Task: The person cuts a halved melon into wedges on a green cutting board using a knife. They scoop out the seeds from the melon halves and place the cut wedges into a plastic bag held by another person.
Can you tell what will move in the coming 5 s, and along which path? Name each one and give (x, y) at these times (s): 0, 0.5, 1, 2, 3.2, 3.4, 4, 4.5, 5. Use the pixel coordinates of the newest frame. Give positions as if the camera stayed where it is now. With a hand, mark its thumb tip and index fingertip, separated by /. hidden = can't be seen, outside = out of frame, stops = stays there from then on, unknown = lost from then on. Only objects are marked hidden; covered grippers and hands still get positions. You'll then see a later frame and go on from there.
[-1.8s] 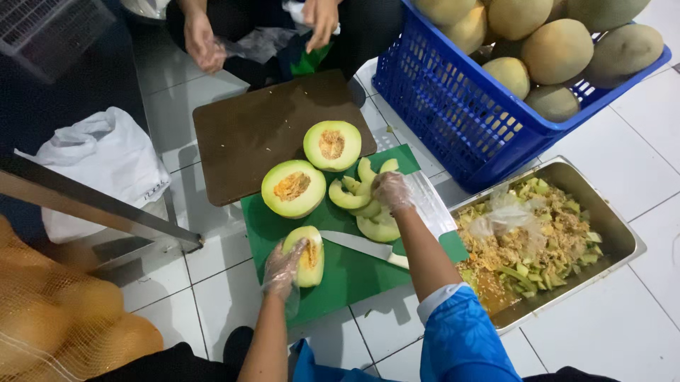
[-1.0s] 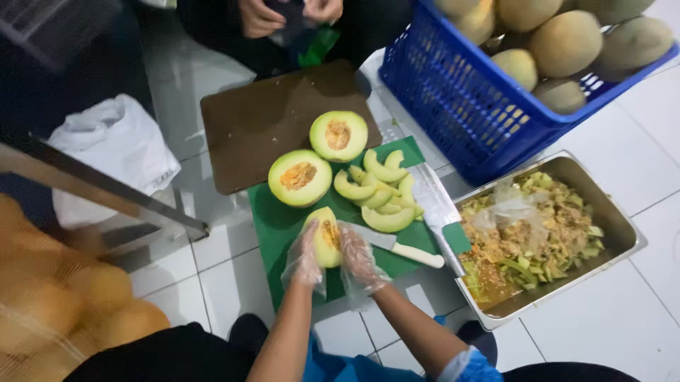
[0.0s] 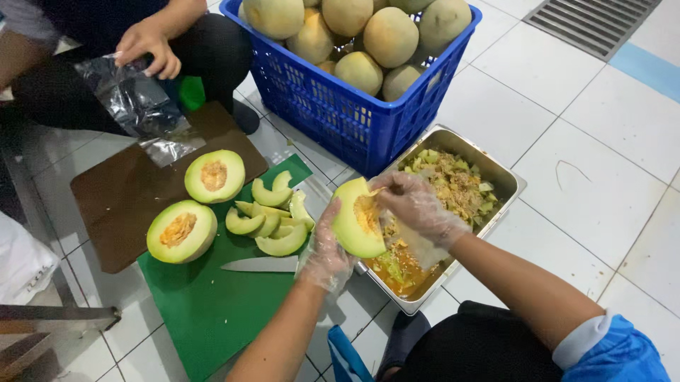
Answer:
peeled melon quarter: (358, 219) (360, 213) (361, 212) (357, 204) (371, 216) (373, 221) (372, 217) (360, 216) (356, 205)
left hand: (335, 199)/(362, 193) (343, 199)/(362, 187) (344, 194)/(363, 188) (338, 184)/(354, 173) (353, 192)/(375, 189) (356, 192)/(376, 188) (354, 190)/(378, 188) (338, 194)/(362, 189) (336, 186)/(357, 180)
right hand: (380, 195)/(374, 190) (369, 200)/(368, 187) (363, 204)/(363, 198) (379, 218)/(386, 221) (381, 198)/(383, 192) (381, 200)/(376, 191) (383, 200)/(389, 196) (396, 199)/(392, 193) (373, 214)/(375, 213)

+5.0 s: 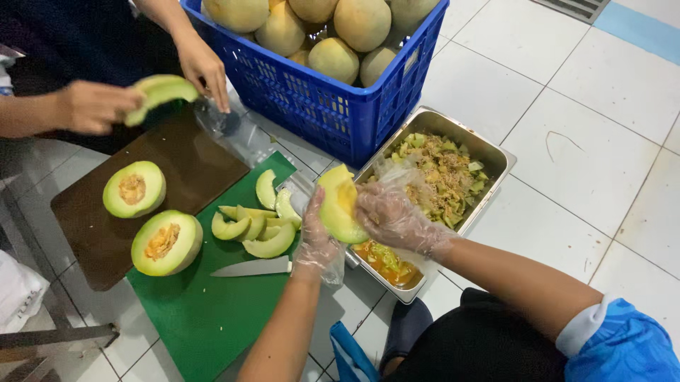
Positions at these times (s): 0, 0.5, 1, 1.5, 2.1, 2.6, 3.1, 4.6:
peeled melon quarter: (341, 205) (354, 212) (364, 225) (358, 216) (344, 213) (337, 213) (337, 210) (342, 218)
left hand: (318, 187)/(341, 178) (330, 192)/(354, 182) (344, 195)/(368, 188) (325, 195)/(356, 193) (313, 196)/(338, 190) (297, 200)/(334, 195) (298, 199)/(332, 193) (304, 210)/(335, 203)
right hand: (359, 214)/(362, 213) (365, 202)/(368, 195) (365, 203)/(361, 196) (378, 199)/(375, 197) (377, 220)/(368, 219) (372, 215)/(373, 213) (398, 184)/(366, 187) (371, 207)/(368, 200)

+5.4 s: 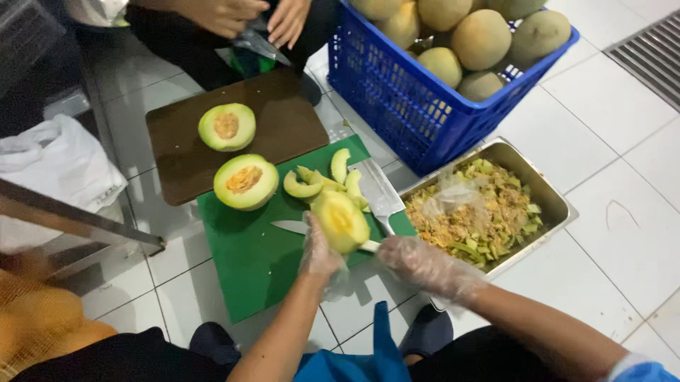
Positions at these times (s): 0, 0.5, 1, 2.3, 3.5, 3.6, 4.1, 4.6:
peeled melon quarter: (340, 221) (284, 237) (281, 238) (297, 235) (305, 238) (305, 237) (304, 235) (292, 219)
white-handled knife: (327, 236) (340, 232) (322, 245) (320, 267) (321, 258) (318, 254) (313, 238) (320, 247)
left hand: (303, 213)/(332, 207) (260, 221)/(263, 221) (276, 219)/(264, 221) (286, 220)/(280, 213) (291, 220)/(288, 221) (291, 220)/(290, 221) (288, 220)/(285, 216) (307, 213)/(285, 213)
right hand: (385, 268)/(385, 265) (353, 250)/(342, 228) (326, 277)/(328, 250) (321, 287)/(327, 280) (321, 276)/(328, 275) (319, 272)/(325, 271) (319, 263)/(325, 259) (325, 263)/(329, 261)

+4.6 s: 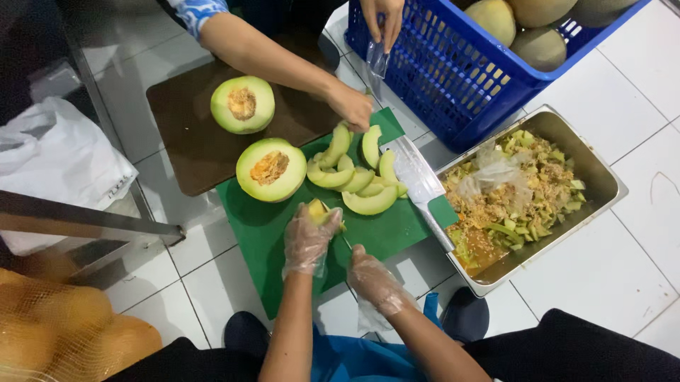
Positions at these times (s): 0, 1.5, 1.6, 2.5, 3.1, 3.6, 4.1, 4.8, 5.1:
peeled melon quarter: (321, 218) (316, 212) (316, 214) (326, 241) stops
white-handled knife: (346, 242) (336, 219) (338, 221) (354, 240) (373, 238) (362, 263) (357, 271) (355, 272) (350, 268)
thin melon wedge: hidden (336, 210) (336, 210) (355, 228) (354, 209) stops
left hand: (340, 212)/(311, 208) (313, 187)/(298, 199) (308, 189)/(294, 199) (325, 238)/(301, 214) (321, 226)/(310, 217) (320, 225)/(311, 209) stops
right hand: (355, 262)/(358, 259) (347, 233)/(347, 236) (351, 238)/(350, 240) (356, 261)/(361, 258) (377, 259)/(380, 244) (373, 295)/(377, 291) (365, 302)/(372, 295) (361, 296)/(366, 288) (355, 288)/(360, 286)

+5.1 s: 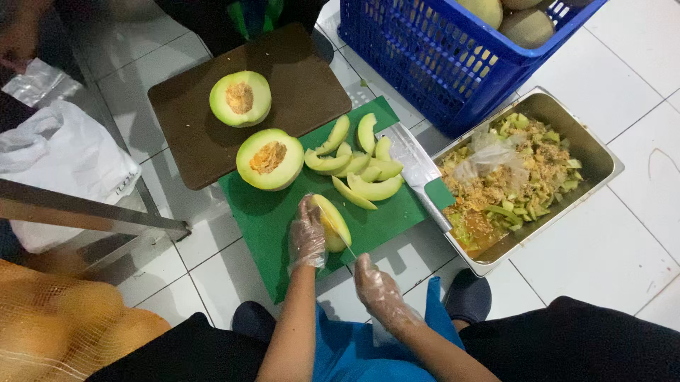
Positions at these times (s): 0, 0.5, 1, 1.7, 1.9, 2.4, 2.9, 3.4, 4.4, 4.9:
peeled melon quarter: (330, 223) (331, 221) (331, 221) (329, 219) (326, 214) (326, 211) (326, 211) (315, 200) (307, 200) (313, 205)
white-handled knife: (352, 251) (349, 244) (346, 239) (346, 233) (347, 236) (345, 229) (340, 223) (337, 224) (345, 232) (347, 230)
left hand: (316, 207)/(310, 195) (317, 204)/(311, 194) (316, 203)/(311, 194) (347, 229)/(312, 202) (339, 220)/(312, 202) (332, 210)/(319, 203) (322, 198)/(321, 207) (301, 177)/(299, 204) (282, 173)/(284, 195) (320, 196)/(297, 203)
right hand: (358, 270)/(362, 268) (361, 256)/(361, 272) (355, 248)/(354, 262) (359, 257)/(357, 252) (362, 263)/(361, 258) (355, 246)/(358, 248) (351, 246)/(350, 239) (348, 243)/(348, 239) (361, 255)/(358, 246) (363, 252)/(361, 246)

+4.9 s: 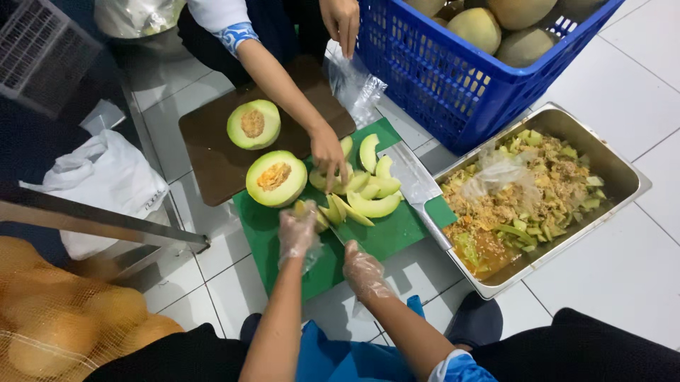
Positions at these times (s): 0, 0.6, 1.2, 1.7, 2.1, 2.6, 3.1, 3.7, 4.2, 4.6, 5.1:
peeled melon quarter: (309, 215) (308, 215) (325, 231) (317, 225) (325, 232) (326, 232) (328, 230) stops
white-handled knife: (340, 239) (346, 237) (356, 226) (355, 225) (349, 250) (353, 261) (349, 261) (345, 258) (345, 256) (346, 256) (343, 249)
thin melon wedge: (335, 210) (335, 210) (345, 210) (343, 210) (348, 209) stops
left hand: (314, 206)/(295, 213) (298, 196)/(274, 204) (349, 246)/(308, 221) (338, 242)/(302, 217) (312, 220)/(309, 208) (315, 219)/(309, 207) (314, 216)/(308, 207) (315, 215)/(309, 206) (317, 216)/(309, 206) (316, 214)/(310, 207) (316, 212)/(308, 199)
right hand: (354, 260)/(353, 255) (360, 256)/(360, 251) (358, 240)/(366, 237) (353, 241)/(362, 236) (351, 272)/(355, 253) (356, 281)/(366, 281) (350, 280)/(360, 279) (345, 275)/(355, 273) (347, 272)/(357, 270) (346, 270)/(357, 267) (344, 265)/(355, 263)

